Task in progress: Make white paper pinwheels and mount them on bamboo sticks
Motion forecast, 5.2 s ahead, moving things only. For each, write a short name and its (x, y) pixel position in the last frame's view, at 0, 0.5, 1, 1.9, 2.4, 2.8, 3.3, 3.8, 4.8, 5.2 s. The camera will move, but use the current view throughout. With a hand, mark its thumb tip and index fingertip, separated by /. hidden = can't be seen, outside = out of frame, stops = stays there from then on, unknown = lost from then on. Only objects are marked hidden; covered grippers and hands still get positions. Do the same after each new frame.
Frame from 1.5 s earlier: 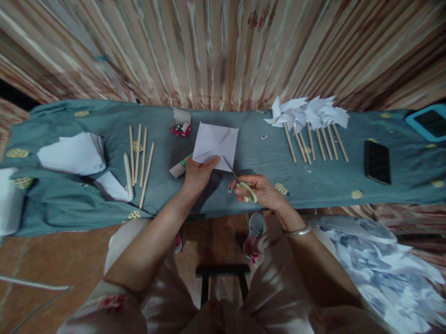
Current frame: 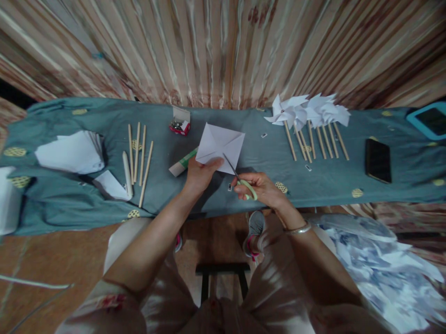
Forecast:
white paper square with diagonal cuts: (220, 148) (220, 148) (219, 147) (233, 166) (236, 168) (234, 166) stops
green-handled scissors: (240, 179) (240, 179) (241, 183) (274, 167) (276, 173) (280, 174) stops
left hand: (224, 160)/(219, 155) (223, 159)/(219, 155) (222, 157)/(218, 151) (228, 175)/(221, 147) (225, 179)/(227, 171) (228, 184)/(230, 171) (226, 186)/(230, 172) (222, 186)/(226, 172) (223, 188)/(229, 176) (226, 190)/(232, 180)
right hand: (232, 191)/(233, 190) (231, 192)/(234, 190) (234, 199)/(236, 191) (277, 177)/(283, 167) (281, 178)/(282, 174) (243, 161)/(248, 147) (242, 164)/(244, 149) (253, 163)/(252, 150) (236, 173)/(237, 162) (231, 176)/(236, 162)

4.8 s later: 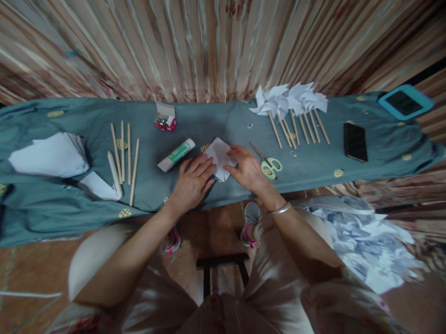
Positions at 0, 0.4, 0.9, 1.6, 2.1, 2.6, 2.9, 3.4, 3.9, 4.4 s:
green and white glue stick: (178, 153) (178, 153) (178, 153) (179, 154) (187, 146) (218, 146) (233, 136) (234, 139) (229, 142) (217, 150)
white glue stick cap: (164, 165) (164, 165) (164, 165) (166, 164) (182, 165) (202, 167) (192, 161) (188, 157) (185, 153) (185, 153)
left hand: (213, 179)/(218, 168) (216, 182)/(222, 172) (216, 182)/(221, 172) (179, 164)/(172, 149) (185, 156)/(186, 155) (210, 160)/(213, 168) (202, 162)/(202, 155) (197, 160)/(202, 146) (221, 166)/(210, 142) (213, 162)/(208, 156)
right hand: (225, 164)/(225, 154) (220, 168)/(224, 154) (221, 179)/(222, 160) (217, 170)/(219, 155) (211, 163)/(210, 154) (216, 149)/(215, 152) (235, 130)/(231, 143) (236, 136)/(228, 145) (229, 149)/(227, 150) (234, 139)/(229, 142)

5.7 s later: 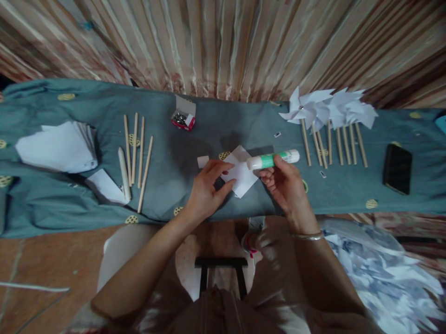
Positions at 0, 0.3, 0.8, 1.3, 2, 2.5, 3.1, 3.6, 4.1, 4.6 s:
green and white glue stick: (272, 160) (269, 162) (261, 159) (255, 156) (249, 158) (250, 160) (256, 158) (257, 158) (256, 157) (253, 157)
left hand: (235, 181)/(236, 171) (240, 196)/(242, 181) stops
right hand: (270, 157)/(268, 165) (252, 164)/(257, 161) (244, 161)/(252, 163) (240, 163)/(249, 162) (233, 167)/(243, 164) (233, 171)/(244, 168) (240, 167)/(248, 166) (242, 164)/(250, 163) (240, 164)/(250, 163) (237, 165)/(246, 162)

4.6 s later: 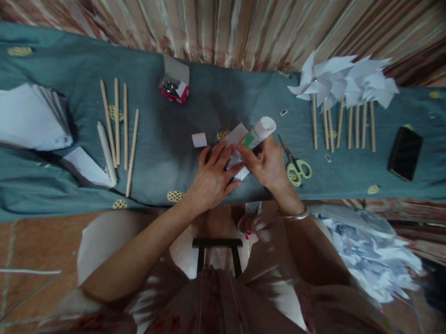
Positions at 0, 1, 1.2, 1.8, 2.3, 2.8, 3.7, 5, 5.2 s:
green and white glue stick: (255, 136) (254, 139) (254, 139) (258, 138) (258, 136) (255, 135) (266, 136) (259, 134) (257, 136)
white glue stick cap: (199, 139) (199, 139) (199, 139) (199, 139) (199, 139) (199, 139) (199, 139) (218, 148) (217, 148)
left hand: (240, 182)/(243, 166) (240, 182)/(244, 166) (240, 182)/(244, 166) (240, 182)/(244, 165) (239, 182)/(243, 166) (239, 182)/(243, 166) (240, 181)/(243, 165) (225, 156)/(221, 140) (224, 157)/(220, 141)
right hand: (237, 145)/(247, 143) (235, 150)/(244, 147) (236, 150)/(245, 147) (240, 148)/(249, 145) (240, 145)/(249, 143) (235, 146)/(244, 142) (249, 143)/(259, 142) (263, 131)/(256, 134) (258, 133)/(255, 134)

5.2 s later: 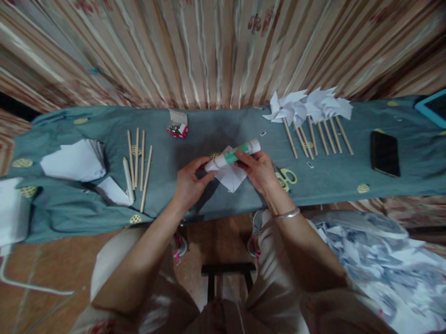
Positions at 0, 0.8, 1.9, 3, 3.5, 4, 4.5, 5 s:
green and white glue stick: (237, 153) (230, 158) (193, 159) stops
white glue stick cap: (210, 166) (210, 169) (178, 169) stops
left hand: (217, 172)/(214, 161) (215, 173)/(213, 164) (220, 184)/(225, 178) (228, 185)/(228, 180) (227, 185)/(230, 183) (227, 181)/(228, 179) (232, 192)/(231, 189) (229, 191)/(231, 189)
right hand: (236, 151)/(238, 152) (225, 158)/(229, 159) (246, 180)/(235, 176) (245, 182)/(236, 176) (247, 181)/(236, 176) (239, 184)/(235, 178) (236, 189)/(234, 191) (234, 183)/(233, 186)

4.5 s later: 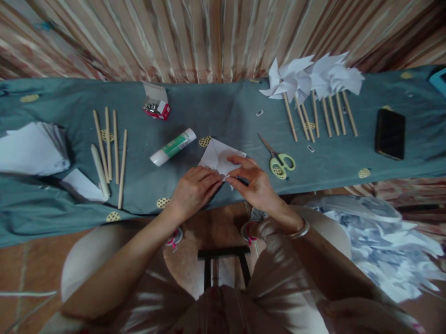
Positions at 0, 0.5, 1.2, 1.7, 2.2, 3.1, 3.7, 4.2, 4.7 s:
left hand: (222, 183)/(222, 180) (219, 182)/(221, 179) (218, 180)/(220, 176) (218, 179)/(219, 176) (218, 180)/(220, 177) (219, 180)/(219, 176) (220, 178)/(221, 175) (203, 170)/(209, 170) (219, 187)/(219, 182)
right hand: (227, 179)/(225, 181) (225, 172)/(223, 175) (224, 175)/(225, 174) (225, 176)/(219, 167) (231, 173)/(222, 165) (229, 176)/(214, 170) (235, 167)/(223, 157) (238, 165)/(228, 159) (237, 169)/(227, 166)

